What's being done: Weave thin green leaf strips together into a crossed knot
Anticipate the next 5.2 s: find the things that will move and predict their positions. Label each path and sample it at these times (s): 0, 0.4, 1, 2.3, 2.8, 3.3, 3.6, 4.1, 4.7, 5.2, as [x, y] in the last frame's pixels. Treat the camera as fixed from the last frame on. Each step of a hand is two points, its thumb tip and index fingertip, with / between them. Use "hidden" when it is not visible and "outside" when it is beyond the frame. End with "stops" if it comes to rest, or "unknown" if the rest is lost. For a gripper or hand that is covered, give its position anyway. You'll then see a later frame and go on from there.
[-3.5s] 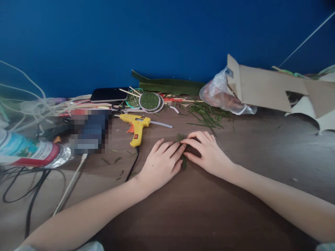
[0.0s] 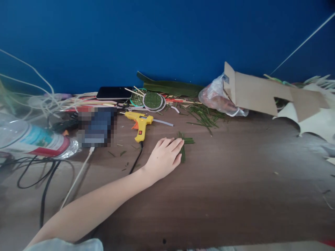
thin green leaf strip: [196, 124] [196, 124] [196, 124] [193, 122] [193, 123] [194, 115] [188, 118] [195, 111] [180, 130] [180, 128]

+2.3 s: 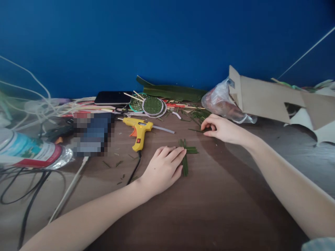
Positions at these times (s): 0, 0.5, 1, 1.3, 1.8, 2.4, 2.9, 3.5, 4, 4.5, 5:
thin green leaf strip: [197, 130] [197, 131] [199, 124] [191, 126] [200, 118] [183, 140] [183, 138] [180, 137] [181, 137] [179, 139] [179, 142]
right hand: [205, 133]/[204, 131] [201, 131]/[203, 133] [200, 125]/[202, 125] [197, 130]/[192, 127] [202, 120]/[201, 118] [189, 137]/[183, 139] [188, 135]/[184, 136] [188, 136]/[184, 136] [187, 135]/[184, 136] [185, 139]/[181, 139] [186, 142]/[183, 138]

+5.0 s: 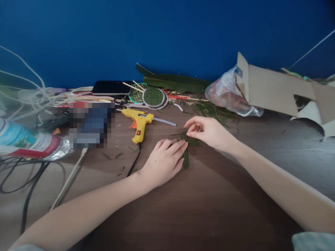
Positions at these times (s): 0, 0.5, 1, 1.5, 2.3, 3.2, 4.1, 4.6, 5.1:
thin green leaf strip: [181, 134] [180, 127] [180, 129] [181, 128] [182, 138] [185, 139] stops
right hand: [188, 134]/[184, 130] [187, 130]/[184, 132] [185, 133]/[185, 136] [186, 132]/[185, 134] [187, 137]/[186, 138] [188, 137]/[189, 139] [190, 138]/[187, 141] stops

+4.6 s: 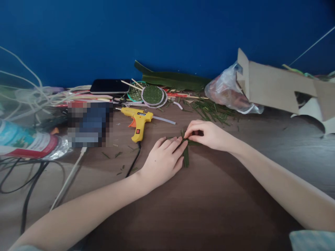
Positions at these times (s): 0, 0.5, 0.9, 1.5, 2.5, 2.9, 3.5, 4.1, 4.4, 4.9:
thin green leaf strip: hidden hidden hidden hidden hidden [208, 118] [208, 118] [208, 117] [210, 110] [204, 119]
right hand: [189, 137]/[186, 140] [189, 139]/[186, 139] [189, 138]/[187, 138] [189, 139]/[190, 139] [211, 113]/[209, 115] [208, 117]/[211, 119] [210, 119]/[212, 117] [209, 117]/[211, 119] [212, 106]/[214, 112] [211, 110]/[213, 114]

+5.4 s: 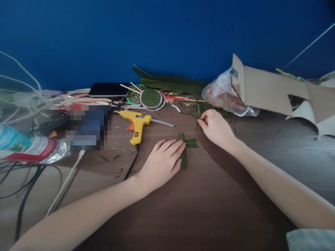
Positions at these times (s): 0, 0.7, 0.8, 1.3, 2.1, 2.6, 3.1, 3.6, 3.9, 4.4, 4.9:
thin green leaf strip: [199, 116] [193, 117] [193, 117] [189, 134] [195, 159] [185, 151] [184, 148] stops
left hand: [179, 158]/[186, 147] [178, 159]/[184, 146] [179, 160]/[184, 146] [184, 170]/[185, 145] [186, 164]/[186, 145] [188, 166]/[186, 146] [177, 151]/[184, 146] [172, 150]/[185, 146] [173, 149]/[185, 146] [172, 150]/[181, 152] [168, 153]/[181, 154]
right hand: [200, 121]/[202, 121] [199, 122]/[200, 125] [199, 123]/[200, 125] [196, 137]/[199, 139] [205, 157]/[210, 158] [188, 150]/[192, 153] [187, 148]/[190, 150] [188, 146]/[190, 149] [187, 149]/[191, 150] [187, 148]/[190, 150] [190, 147]/[190, 148]

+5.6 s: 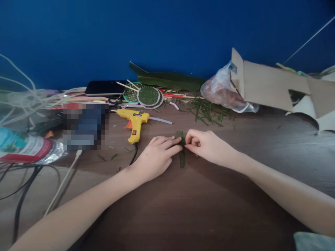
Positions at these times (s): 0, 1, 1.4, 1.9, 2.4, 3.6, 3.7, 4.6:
right hand: [189, 145]/[190, 146] [186, 166]/[182, 154] [187, 165]/[182, 154] [189, 159]/[181, 154] [187, 157]/[181, 153] [186, 153]/[179, 155] [187, 152]/[180, 154] [186, 139]/[182, 142]

